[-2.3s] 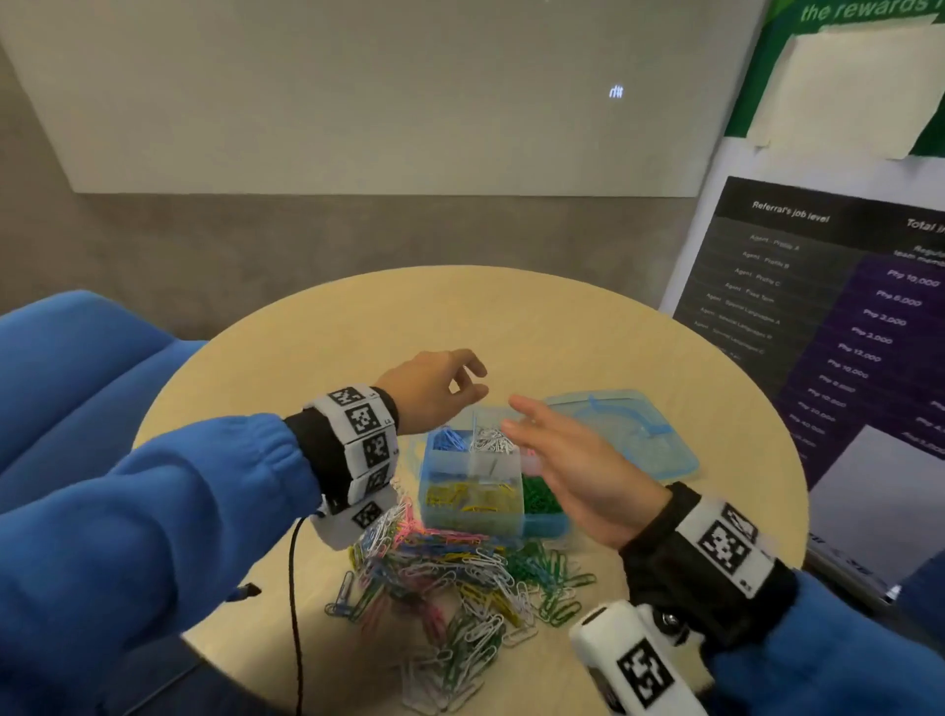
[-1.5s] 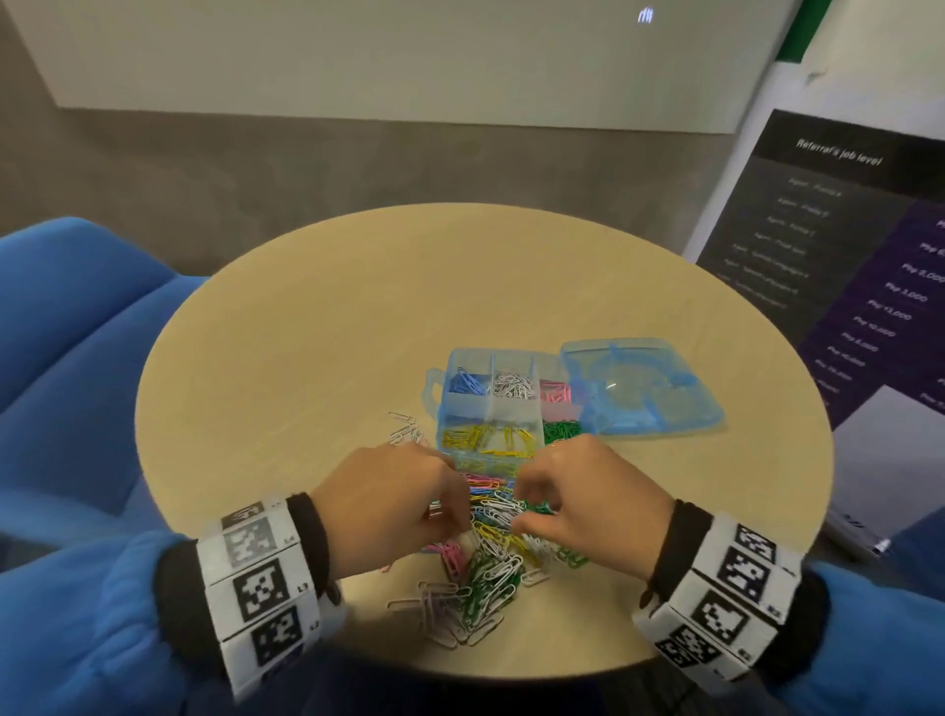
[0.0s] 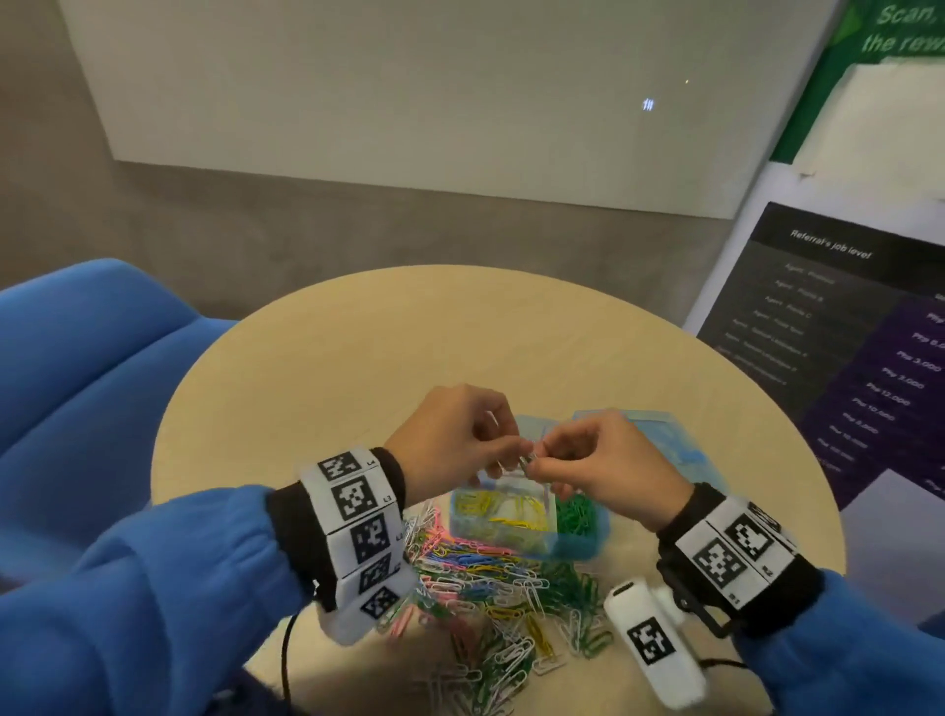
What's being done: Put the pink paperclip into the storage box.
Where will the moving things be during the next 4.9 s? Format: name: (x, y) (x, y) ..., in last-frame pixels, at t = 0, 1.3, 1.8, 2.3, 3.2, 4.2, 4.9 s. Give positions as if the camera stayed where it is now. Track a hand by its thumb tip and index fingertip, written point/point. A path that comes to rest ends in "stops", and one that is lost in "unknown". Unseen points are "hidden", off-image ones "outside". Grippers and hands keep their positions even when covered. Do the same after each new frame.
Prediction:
left hand: (526, 442)/(510, 445) (435, 461)/(460, 439) (407, 534)/(445, 517) (431, 577)/(432, 514) (472, 518)/(466, 505) (533, 546)/(555, 512) (512, 497)/(522, 495)
right hand: (527, 466)/(536, 472) (619, 576)/(606, 568) (564, 598)/(539, 550) (542, 599)/(525, 560) (518, 521)/(479, 572) (533, 513)/(507, 527) (535, 508)/(471, 529)

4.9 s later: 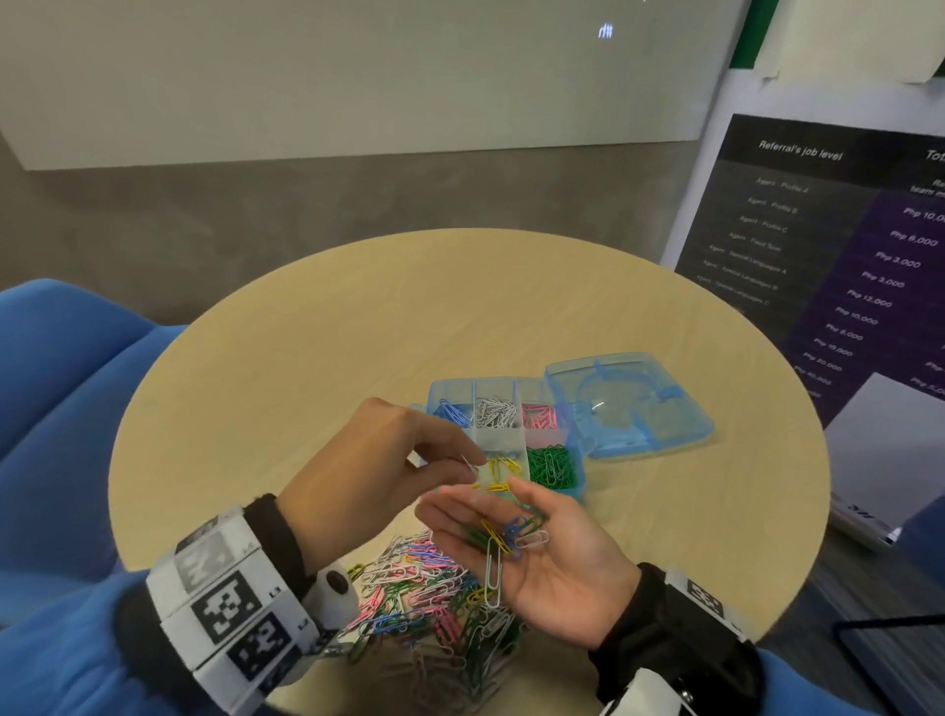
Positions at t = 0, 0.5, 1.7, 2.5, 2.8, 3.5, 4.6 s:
bunch of mixed-color paperclips: (508, 539) (524, 522) (545, 501) (556, 501) (560, 501) (572, 499) (623, 455)
left hand: (473, 468)/(482, 463) (521, 414)/(501, 392) (476, 421)/(470, 433) (551, 496)/(541, 495) (546, 480)/(551, 484) (507, 453)/(532, 439) (562, 426)/(559, 425)
right hand: (503, 474)/(437, 506) (535, 451)/(457, 484) (568, 438)/(490, 457) (575, 435)/(498, 455) (579, 429)/(490, 438) (552, 435)/(494, 446) (626, 387)/(543, 404)

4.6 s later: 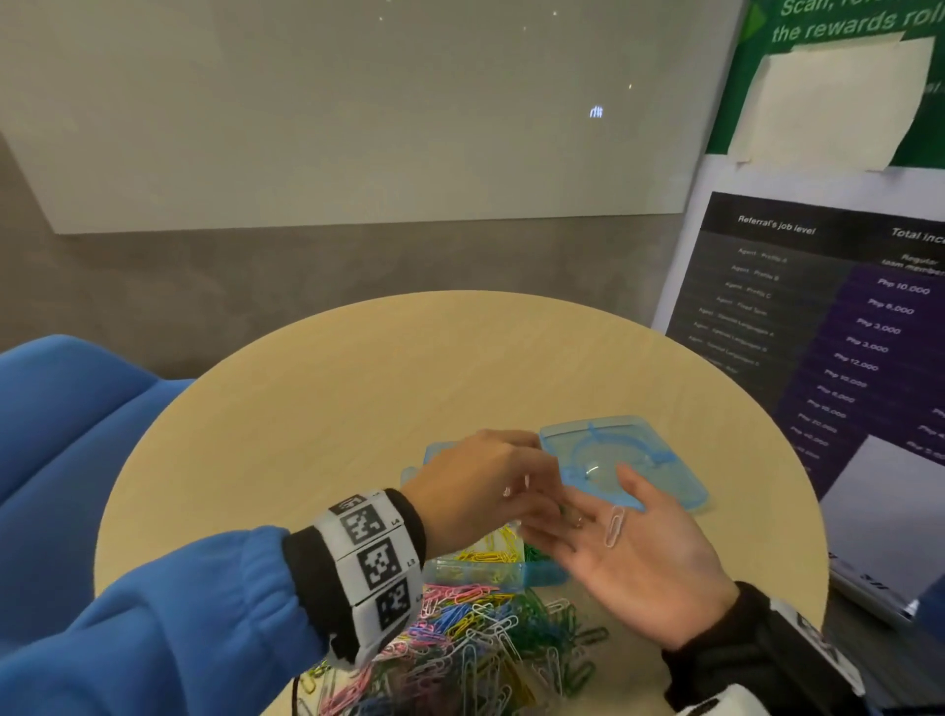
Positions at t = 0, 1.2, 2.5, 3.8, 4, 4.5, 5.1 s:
bunch of yellow, blue and white paperclips: hidden hidden hidden (437, 581) (430, 576) (412, 563) (434, 576)
left hand: (554, 496)/(550, 495) (399, 589)/(400, 612) (379, 676)/(380, 651) (430, 543)/(478, 545) (414, 534)/(469, 541) (371, 508)/(448, 525) (403, 523)/(471, 534)
right hand: (615, 457)/(535, 473) (530, 385)/(493, 413) (447, 592)/(432, 597) (447, 513)/(451, 515) (449, 453)/(446, 445) (423, 552)/(437, 547) (486, 479)/(499, 483)

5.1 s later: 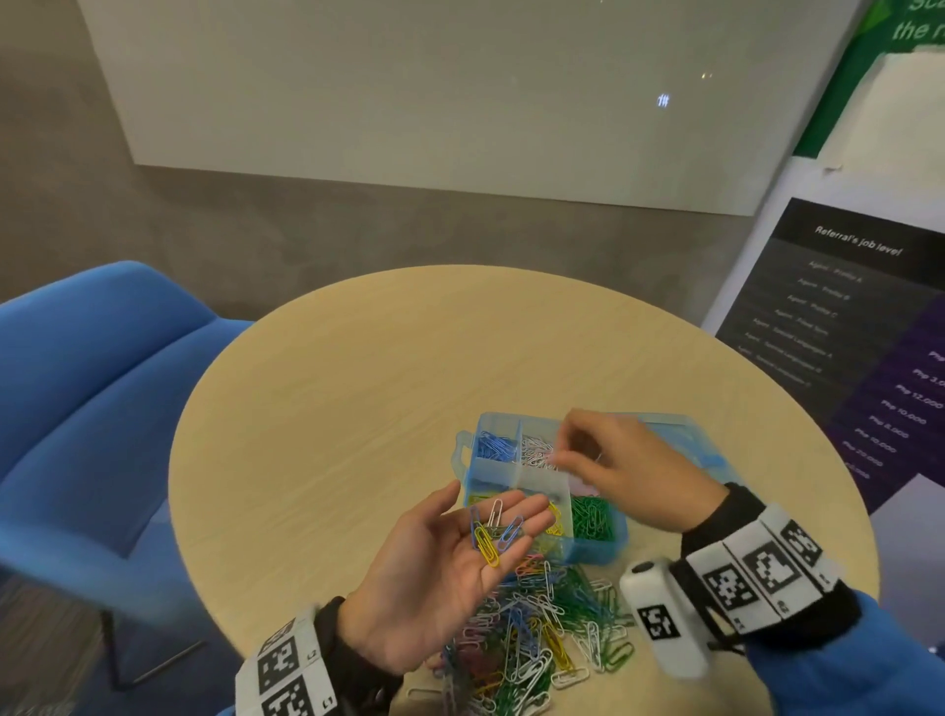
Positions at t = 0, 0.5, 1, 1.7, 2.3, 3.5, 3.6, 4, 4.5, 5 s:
bunch of yellow, blue and white paperclips: (492, 536) (484, 534) (495, 554) (494, 548) (492, 554) (473, 538) (473, 534) (482, 503) hidden hidden
left hand: (467, 481)/(529, 503) (445, 470)/(526, 504) (463, 479)/(539, 513) (452, 481)/(530, 519) (448, 482)/(529, 522) (456, 490)/(518, 505) (454, 486)/(521, 501) (451, 482)/(513, 488) (438, 462)/(504, 486) (453, 477)/(477, 459)
right hand: (548, 453)/(561, 459) (511, 532)/(507, 524) (486, 528)/(474, 518) (518, 412)/(518, 405) (510, 498)/(515, 497) (482, 542)/(469, 538) (484, 538)/(479, 537) (491, 498)/(491, 503) (473, 536)/(458, 517) (577, 485)/(579, 481)

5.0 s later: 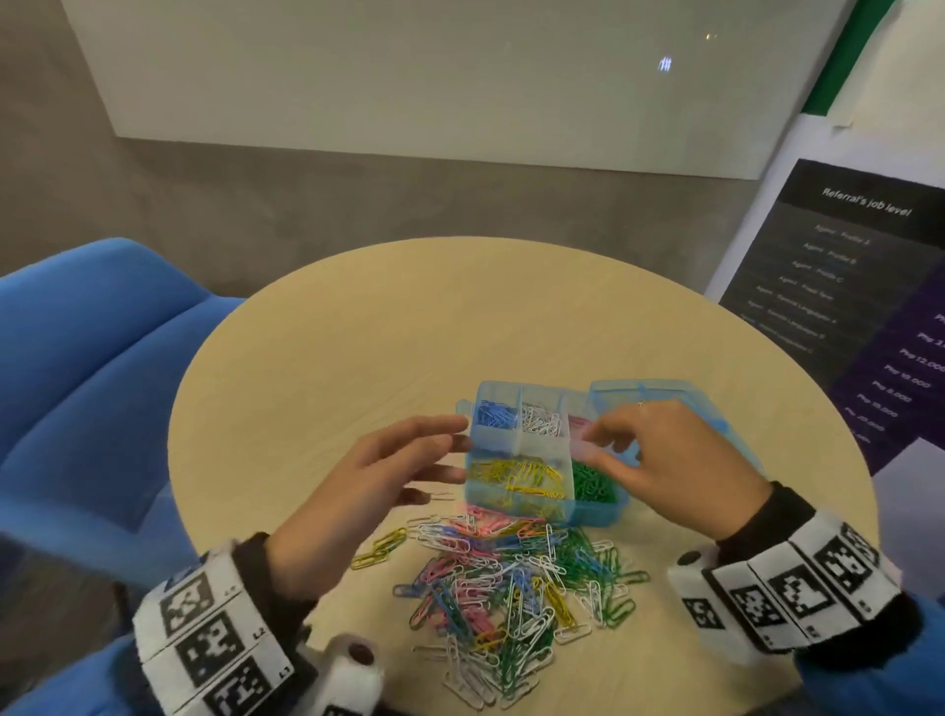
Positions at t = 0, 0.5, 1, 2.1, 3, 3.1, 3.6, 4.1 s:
pink paperclip: hidden hidden hidden (507, 482) (486, 468) (501, 455) (571, 396) hidden
bunch of white and green paperclips: hidden hidden hidden (500, 498) (482, 487) (484, 492) (493, 495) (491, 500)
left hand: (452, 442)/(476, 424) (444, 561)/(458, 502) (456, 544)/(476, 509) (462, 414)/(548, 454) (435, 406)/(529, 449) (441, 408)/(536, 455) (450, 413)/(531, 461) (452, 411)/(544, 465)
right hand: (577, 449)/(580, 446) (551, 525)/(538, 509) (516, 546)/(518, 535) (506, 483)/(496, 472) (492, 456)/(487, 455) (497, 470)/(496, 468) (573, 397)/(576, 399) (502, 493)/(502, 495)

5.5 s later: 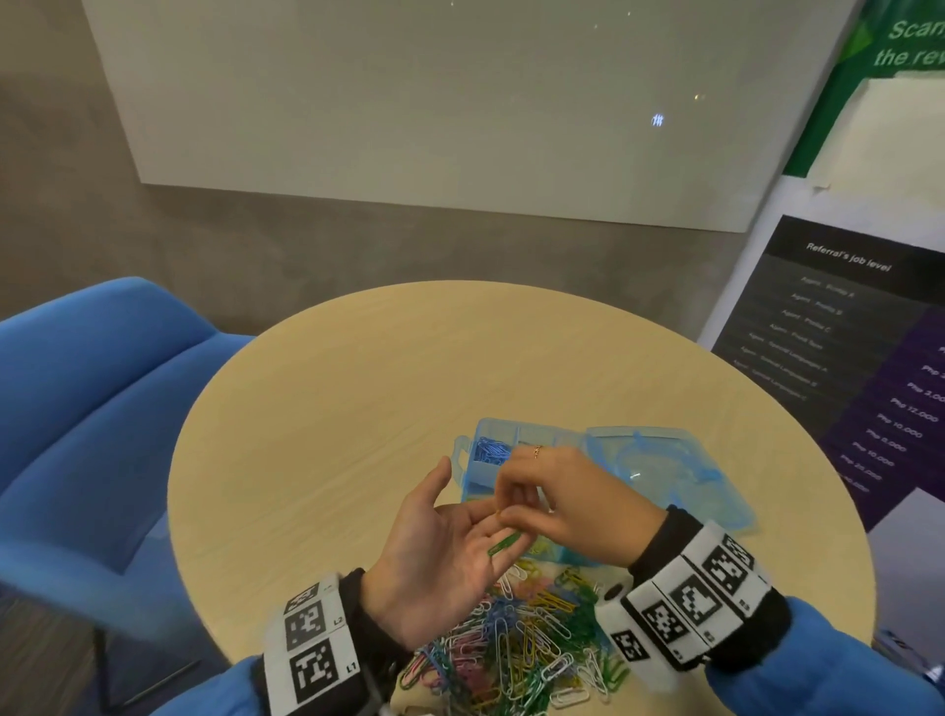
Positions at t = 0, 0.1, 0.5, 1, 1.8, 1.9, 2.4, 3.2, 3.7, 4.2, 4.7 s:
bunch of green paperclips: hidden hidden hidden hidden (550, 598) (548, 591) (521, 563) (515, 571) (509, 564) (501, 559) (499, 559)
left hand: (454, 454)/(535, 497) (452, 455)/(523, 498) (439, 438)/(503, 473) (438, 512)/(461, 528) (535, 701)/(547, 627) (531, 668)/(542, 619) (503, 519)/(571, 556) (502, 524)/(562, 540) (469, 502)/(542, 536) (461, 499)/(519, 521) (472, 496)/(530, 515)
right hand: (498, 510)/(501, 510) (516, 487)/(519, 491) (496, 532)/(493, 525) (587, 592)/(592, 576) (560, 597)/(557, 591) (558, 588)/(551, 582) (523, 565)/(513, 548) (546, 515)/(531, 502) (503, 484)/(497, 474) (477, 568)/(473, 549) (486, 518)/(490, 521)

